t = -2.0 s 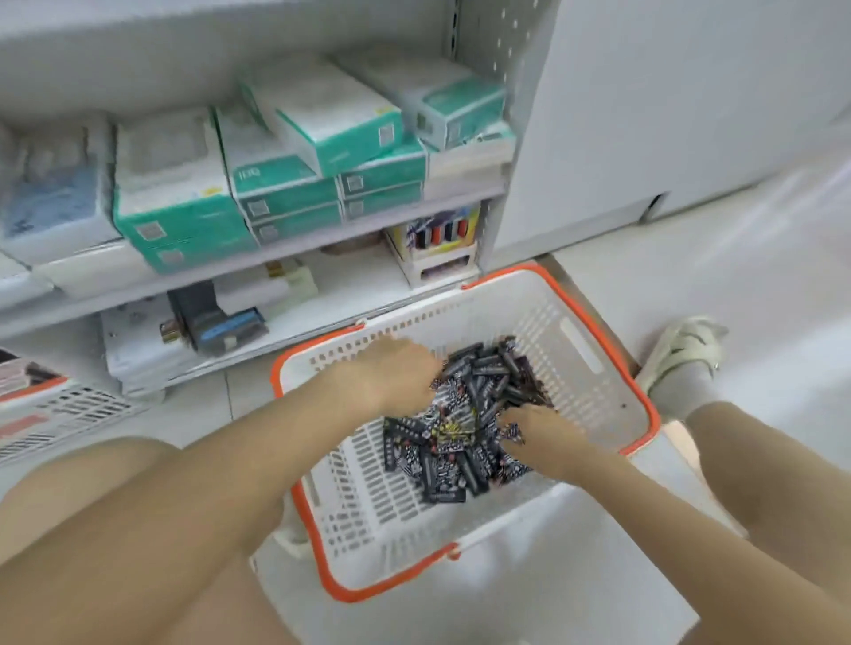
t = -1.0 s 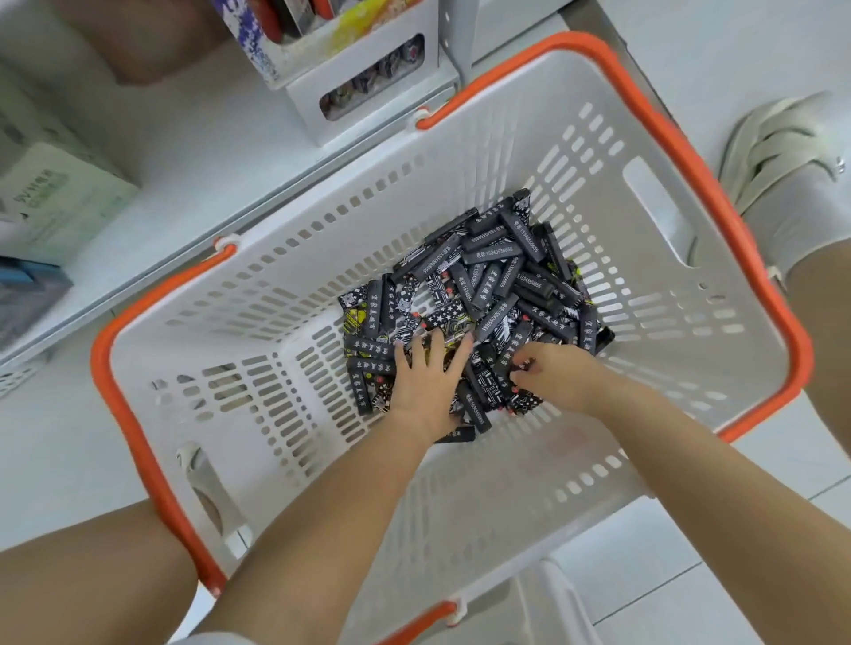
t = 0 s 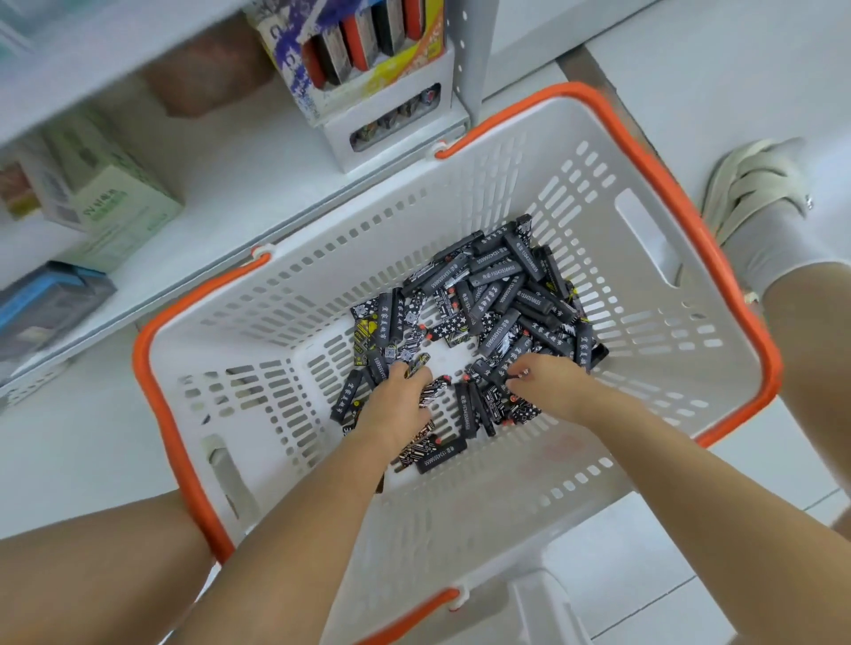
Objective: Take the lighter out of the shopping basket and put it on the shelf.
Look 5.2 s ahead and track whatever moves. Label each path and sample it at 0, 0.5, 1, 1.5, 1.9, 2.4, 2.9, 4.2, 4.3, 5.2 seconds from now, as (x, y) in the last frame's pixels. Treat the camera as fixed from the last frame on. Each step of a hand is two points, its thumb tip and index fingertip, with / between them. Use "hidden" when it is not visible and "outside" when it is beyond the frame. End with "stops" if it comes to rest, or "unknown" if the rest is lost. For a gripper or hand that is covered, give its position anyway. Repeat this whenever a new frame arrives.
left hand: (425, 405)/(427, 376) (494, 318)/(483, 268) unknown
right hand: (508, 378)/(510, 370) (489, 322)/(474, 328) unknown

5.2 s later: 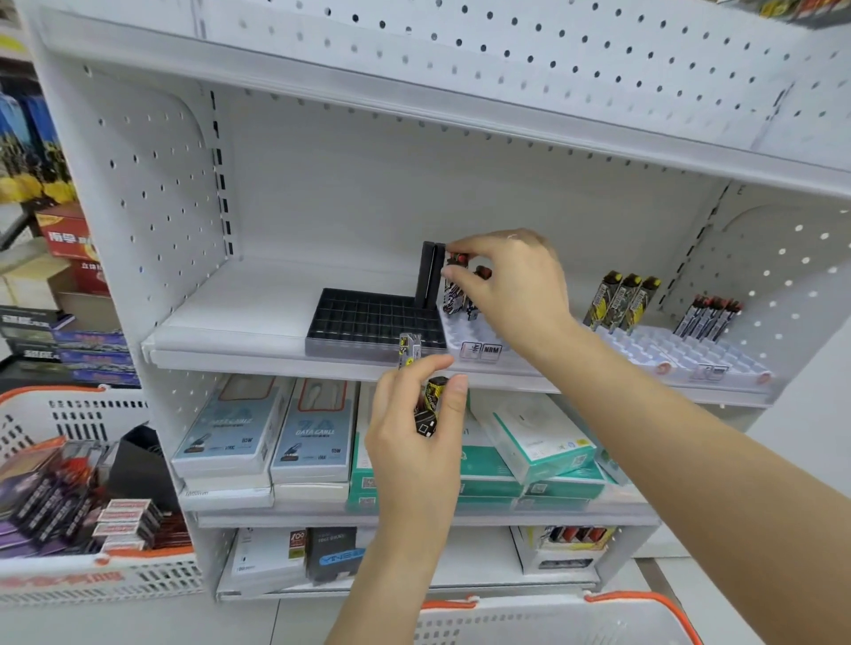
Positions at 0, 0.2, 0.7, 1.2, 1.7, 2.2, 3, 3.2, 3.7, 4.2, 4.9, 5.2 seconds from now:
yellow-and-black patterned lighter: (411, 362) (407, 361) (411, 348) (415, 367) (678, 410) (830, 496) (781, 434) (713, 354) (602, 290) (587, 298) (597, 297) (597, 297)
yellow-and-black patterned lighter: hidden hidden hidden (446, 452) (699, 475) (827, 548) (828, 487) (809, 489) (773, 465) (763, 463) (776, 479) (710, 455)
black lighter with white motif: (427, 412) (424, 411) (425, 411) (407, 405) (695, 529) (826, 584) outside (837, 541) (798, 516) (788, 511) (763, 524) (710, 514)
left hand: (458, 377)/(455, 355) (454, 375)/(452, 354) (456, 370)/(436, 313) (453, 369)/(429, 333) (707, 405)/(703, 421) outside (769, 434)/(806, 390) (702, 347)/(737, 310) (631, 266)/(586, 274) (614, 283)/(569, 278) (803, 449)/(764, 461) (706, 476)/(718, 444)
right hand: (444, 259)/(448, 239) (450, 255)/(453, 238) (443, 261)/(449, 242) (457, 266)/(469, 243) (733, 485)/(653, 475) (842, 521)/(798, 507) outside (844, 485)/(850, 518) (806, 463)/(811, 490) (795, 459)/(798, 488) (783, 442)/(761, 478) (728, 441)/(722, 448)

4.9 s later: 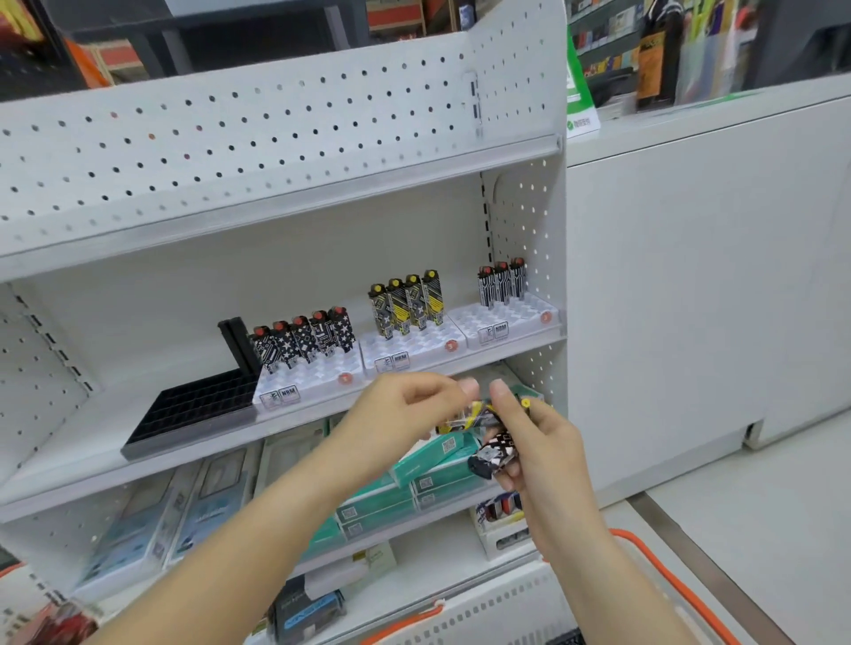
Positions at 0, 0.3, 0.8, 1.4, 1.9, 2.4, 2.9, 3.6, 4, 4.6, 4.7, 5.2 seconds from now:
yellow-and-black patterned lighter: (495, 414) (466, 411) (376, 323) (362, 307) (357, 311) (361, 312) stops
black lighter with white motif: (493, 455) (468, 462) (484, 447) (500, 437) (501, 422) (480, 413) (494, 409) (281, 333) (334, 332) (336, 334) (335, 334) hidden
left hand: (478, 387)/(487, 402) (461, 430)/(470, 399) (387, 321)/(370, 300) (375, 300)/(351, 277) (367, 312)/(334, 287) (368, 311)/(337, 277) (420, 322)/(429, 312) (276, 308)/(261, 303) (338, 307)/(325, 306) (345, 316)/(332, 313) (345, 323)/(330, 314) (402, 527)/(411, 516)
right hand: (491, 382)/(490, 417) (463, 396)/(473, 401) (481, 389)/(480, 397) (504, 379)/(503, 384) (492, 387)/(495, 392) (476, 406)/(477, 383) (491, 393)/(478, 374) (419, 440)/(424, 379) (416, 447)/(414, 376) (413, 446)/(412, 374) (415, 447)/(414, 373) (444, 565)/(433, 539)

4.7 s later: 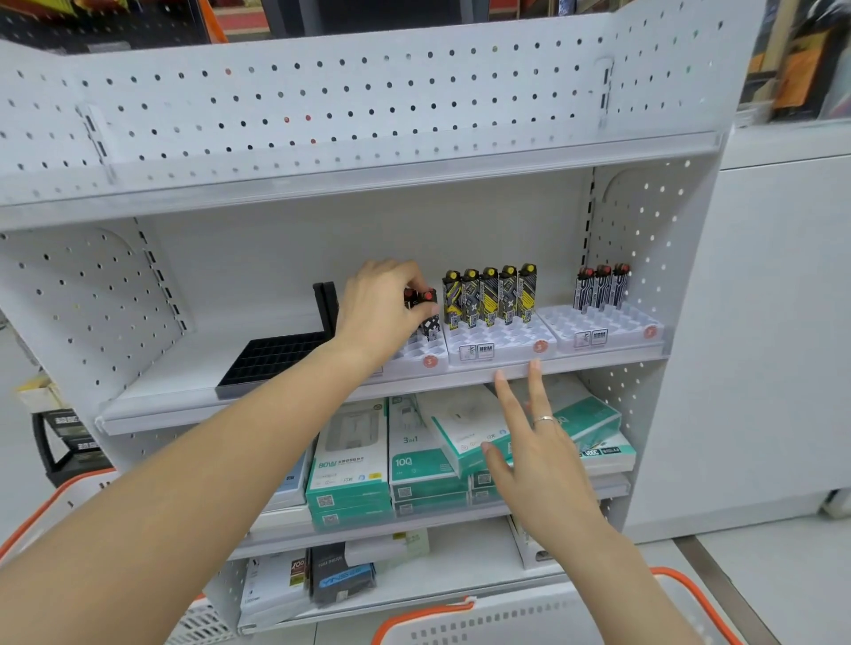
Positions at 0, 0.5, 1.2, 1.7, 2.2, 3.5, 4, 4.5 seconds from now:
left hand: (436, 304)/(422, 293) (472, 519)/(479, 510) outside outside outside outside outside outside
right hand: (489, 441)/(500, 367) (498, 566)/(487, 537) outside outside outside outside outside outside

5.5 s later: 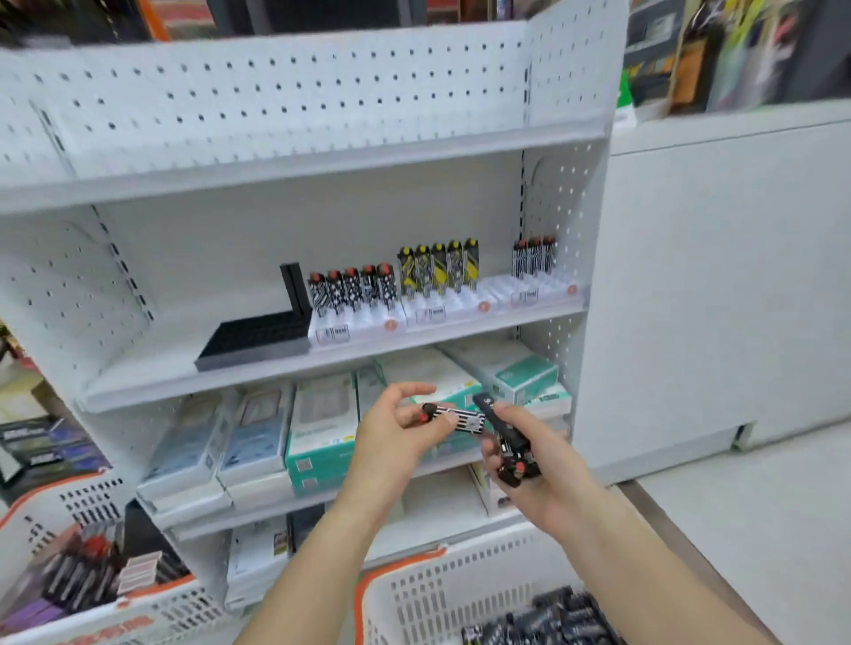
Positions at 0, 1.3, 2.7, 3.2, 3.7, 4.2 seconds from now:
black-and-white striped lighter: (453, 418) (509, 257) (504, 265) stops
dark gray lighter: (496, 420) (642, 356) (531, 358) (480, 605) hidden hidden
black-and-white patterned lighter: (516, 456) (644, 394) (557, 395) (505, 475) (506, 485) (466, 439)
left hand: (454, 418)/(439, 391) (509, 244)/(495, 231) (531, 316)/(539, 327) (454, 440)/(467, 449) (489, 456)/(487, 445) (450, 428)/(460, 419)
right hand: (488, 408)/(480, 411) (623, 341)/(620, 350) (524, 351)/(516, 355) (472, 430)/(489, 433) (489, 455)/(477, 456) (477, 441)/(466, 448)

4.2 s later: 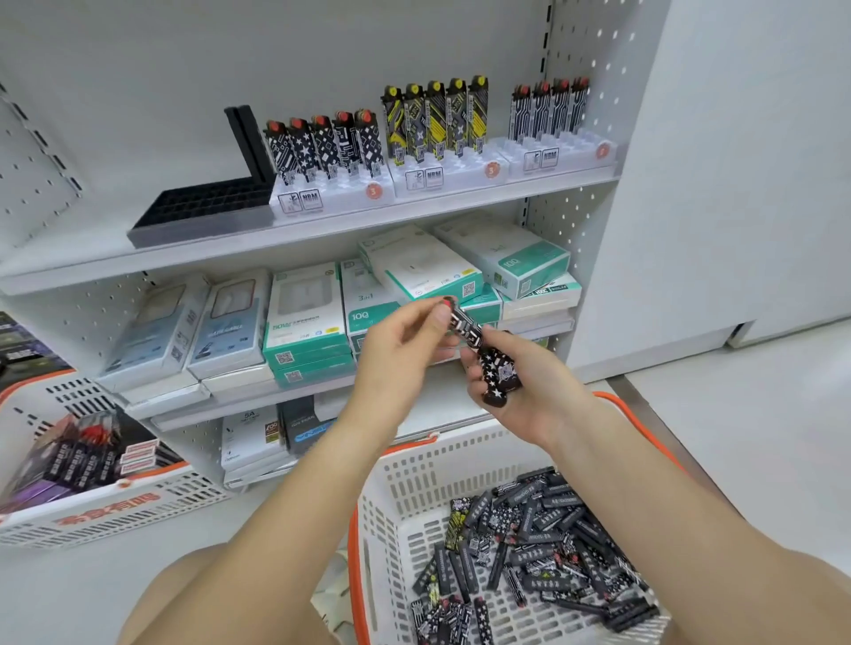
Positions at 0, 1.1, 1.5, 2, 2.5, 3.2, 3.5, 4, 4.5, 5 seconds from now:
black-and-white patterned lighter: (464, 327) (275, 141) (341, 135) (349, 144) stops
black lighter with white speckles: (496, 376) (489, 344) (480, 348) (464, 316) (464, 290) (286, 118) (314, 140) (325, 144) (325, 147) (323, 138)
black lighter with white dots: hidden hidden hidden (498, 311) (502, 299) (493, 314) (472, 302) (475, 284) (465, 284) (476, 245)
left hand: (447, 313)/(459, 304) (267, 131)/(260, 93) (335, 115)/(333, 94) (343, 136)/(345, 119) (454, 253)/(474, 234) (267, 92)/(251, 74) (316, 110)/(306, 100) (322, 111)/(308, 106) (326, 135)/(313, 123) (487, 224)/(474, 209)
right hand: (477, 329)/(464, 336) (466, 299)/(449, 300) (453, 311)/(437, 309) (455, 308)/(449, 266) (466, 270)/(448, 262) (485, 289)/(448, 288) (454, 283)/(435, 268) (466, 274)/(452, 270) (467, 296)/(455, 270) (475, 282)/(489, 274)

